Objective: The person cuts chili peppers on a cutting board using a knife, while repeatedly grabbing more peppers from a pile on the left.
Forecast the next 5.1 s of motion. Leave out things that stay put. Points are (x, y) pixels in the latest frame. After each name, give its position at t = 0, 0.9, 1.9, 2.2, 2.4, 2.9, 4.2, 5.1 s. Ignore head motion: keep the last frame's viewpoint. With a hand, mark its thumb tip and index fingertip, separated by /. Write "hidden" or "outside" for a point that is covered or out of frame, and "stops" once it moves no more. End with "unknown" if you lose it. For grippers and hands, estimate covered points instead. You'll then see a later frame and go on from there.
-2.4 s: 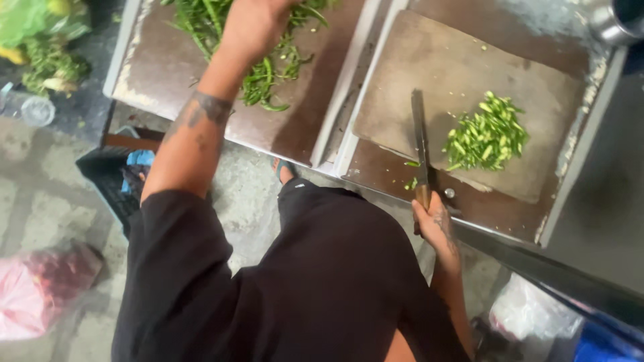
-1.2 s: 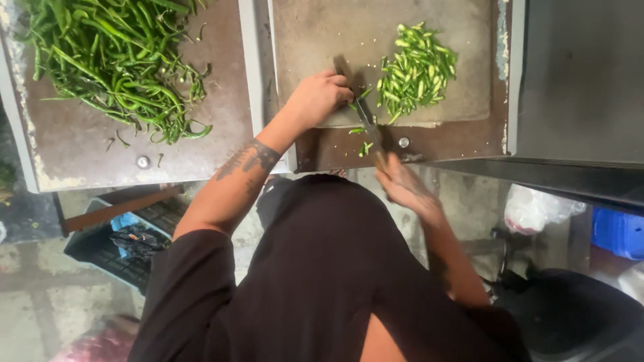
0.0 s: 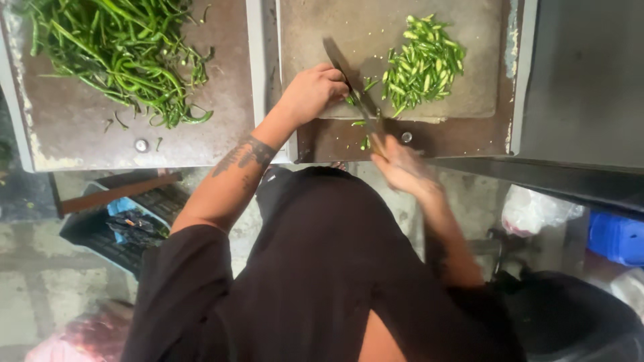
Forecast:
knife with wooden handle: (358, 101) (364, 119) (379, 94) (361, 100) (350, 118) (348, 108) (336, 97) (356, 119)
left hand: (340, 100)/(343, 95) (327, 98)/(334, 94) (198, 70)/(203, 61) (143, 61)/(152, 60) (156, 40)/(157, 33) (328, 98)/(332, 92) (322, 93)/(327, 94) (323, 94)/(325, 91)
right hand: (375, 160)/(385, 153) (385, 169)/(396, 162) (384, 149)/(393, 152) (369, 156)/(378, 156) (360, 166)/(367, 165) (363, 164)/(373, 155) (347, 151)/(356, 146) (371, 167)/(383, 161)

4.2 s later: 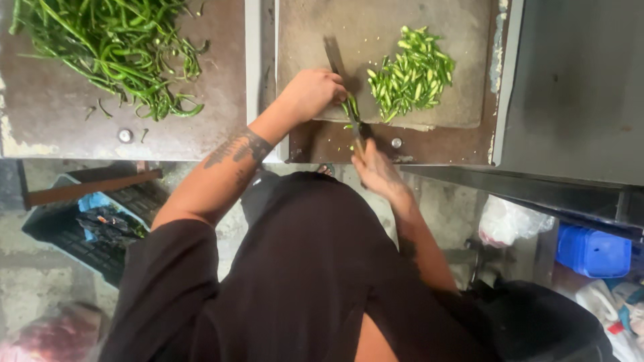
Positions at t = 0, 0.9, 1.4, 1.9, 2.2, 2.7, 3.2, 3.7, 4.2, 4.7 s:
knife with wooden handle: (347, 104) (364, 126) (353, 113) (376, 96) (375, 98) (369, 97) (356, 129) (344, 110) (335, 91) (343, 101)
green chili pepper: hidden hidden hidden hidden hidden (312, 92) (334, 101) (337, 98) (332, 90) (332, 91)
left hand: (334, 99)/(338, 100) (335, 100)/(337, 97) (333, 98)/(338, 96) (250, 63)/(253, 56) (127, 55)/(127, 51) (295, 87)/(297, 81) (322, 91)/(327, 91) (326, 92)/(329, 92) (318, 83)/(323, 82) (322, 89)/(324, 86)
right hand: (355, 157)/(364, 153) (377, 174)/(389, 169) (362, 168)/(371, 162) (376, 150)/(382, 152) (374, 153)/(381, 154) (372, 154)/(383, 154) (370, 180)/(378, 168) (355, 167)/(365, 162) (350, 148)/(362, 142) (360, 155)/(370, 152)

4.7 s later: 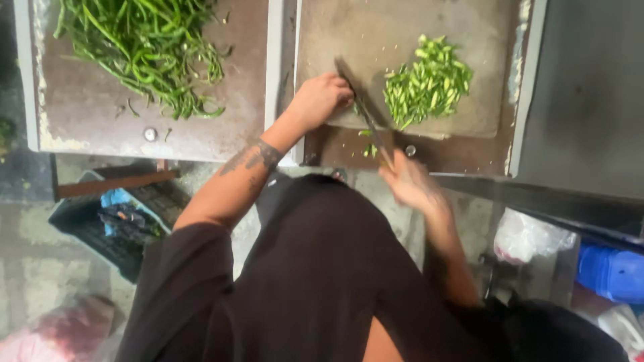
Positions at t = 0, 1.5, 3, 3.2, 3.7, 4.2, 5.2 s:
knife with wooden handle: (366, 115) (355, 119) (362, 120) (367, 122) (360, 119) (357, 102) (355, 104)
left hand: (346, 103)/(348, 101) (191, 50)/(183, 41) (346, 104)/(349, 97) (346, 105)/(347, 101) (346, 109)/(347, 104) (341, 100)/(345, 95) (340, 110)/(344, 105)
right hand: (381, 169)/(391, 166) (365, 170)/(367, 167) (370, 178)/(381, 172) (380, 177)/(390, 171) (369, 175)/(377, 166) (368, 157)/(380, 152) (370, 164)/(380, 163)

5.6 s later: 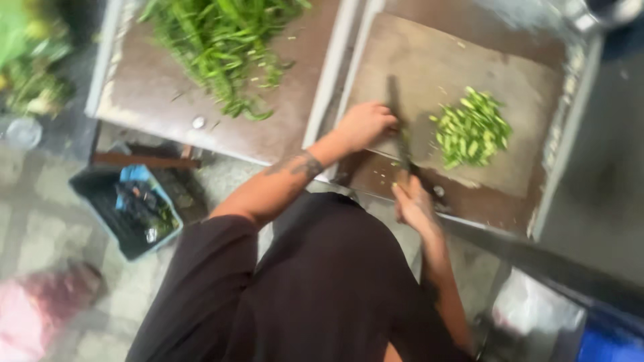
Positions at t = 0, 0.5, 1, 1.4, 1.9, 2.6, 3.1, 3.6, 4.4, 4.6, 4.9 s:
knife with wooden handle: (399, 136) (428, 145) (426, 141) (421, 144) (397, 152) (393, 144) (386, 143) (396, 145) (398, 162) (385, 137) (390, 146)
green chili pepper: hidden hidden hidden (393, 132) (391, 145) (383, 139) (383, 143) (388, 144) (385, 142) (385, 140) (389, 132)
left hand: (386, 134)/(388, 130) (225, 77)/(234, 68) (235, 53)/(237, 51) (379, 126)/(381, 119) (381, 134)/(384, 134) (373, 139)/(382, 134) (375, 136)/(380, 137) (376, 139)/(380, 138) (376, 135)/(379, 133) stops
right hand: (394, 189)/(400, 189) (413, 193)/(419, 193) (412, 192)/(420, 194) (408, 198)/(418, 200) (397, 208)/(406, 203) (389, 197)/(401, 194) (390, 198)/(399, 195) (400, 204)/(408, 204) (404, 210)/(415, 207) (389, 196)/(400, 192) (390, 199)/(399, 199)

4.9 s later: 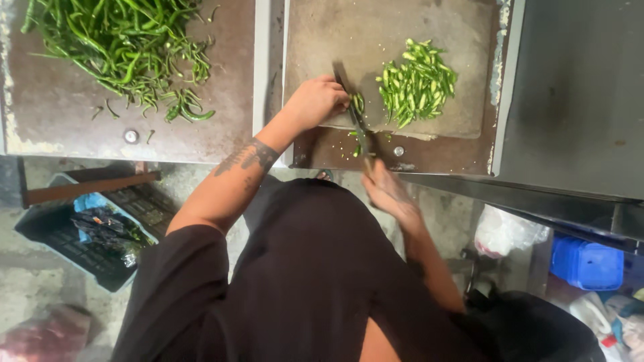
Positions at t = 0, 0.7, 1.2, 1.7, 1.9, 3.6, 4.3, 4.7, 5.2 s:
knife with wooden handle: (355, 119) (394, 111) (415, 98) (408, 60) outside (345, 214) (336, 174) (352, 166) (338, 161)
pile of sliced green chilies: (417, 82) (420, 86) (441, 82) (439, 119) stops
left hand: (341, 110)/(342, 106) (324, 111)/(331, 103) (226, 90)/(224, 80) (199, 91)/(190, 71) (235, 105)/(221, 52) (302, 198)/(316, 177) (261, 195)/(265, 182) (236, 191)/(237, 179) (207, 149)/(202, 138)
right hand: (363, 174)/(372, 172) (394, 164)/(402, 167) (413, 151)/(416, 153) (391, 114)/(390, 113) (336, 68)/(333, 46) (325, 244)/(337, 233) (337, 229)/(339, 220) (351, 218)/(352, 211) (356, 208)/(357, 198)

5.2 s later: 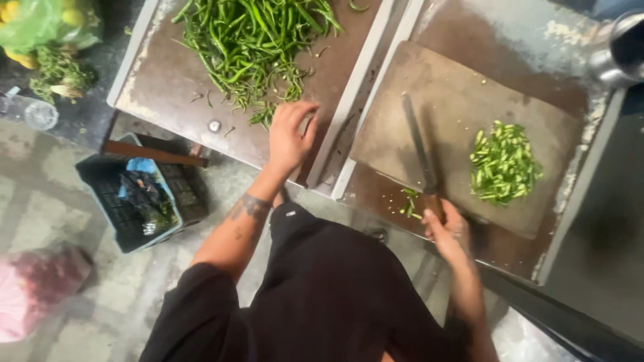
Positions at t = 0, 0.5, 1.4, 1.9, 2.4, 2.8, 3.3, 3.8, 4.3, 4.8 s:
knife with wooden handle: (422, 157) (446, 138) (454, 142) (434, 153) (435, 133) (437, 143) (433, 118) (429, 129) (434, 117) (447, 137)
green chili pepper: hidden hidden (437, 142) (433, 145) (433, 141) (436, 139) (436, 142) (435, 138) (439, 127) hidden
left hand: (315, 115)/(315, 104) outside (425, 140)/(436, 131) (424, 132)/(430, 133) (425, 135)/(432, 132) (426, 137)/(434, 131) (420, 140)/(433, 133) (422, 137)/(431, 134) (421, 129)/(429, 124) outside
right hand: (430, 206)/(431, 197) (438, 191)/(439, 185) (445, 206)/(452, 194) (434, 212)/(444, 208) (432, 197)/(445, 193) (435, 202)/(446, 199) (423, 180)/(437, 176) (428, 195)/(441, 191) (426, 180)/(438, 178) (430, 191)/(436, 190)

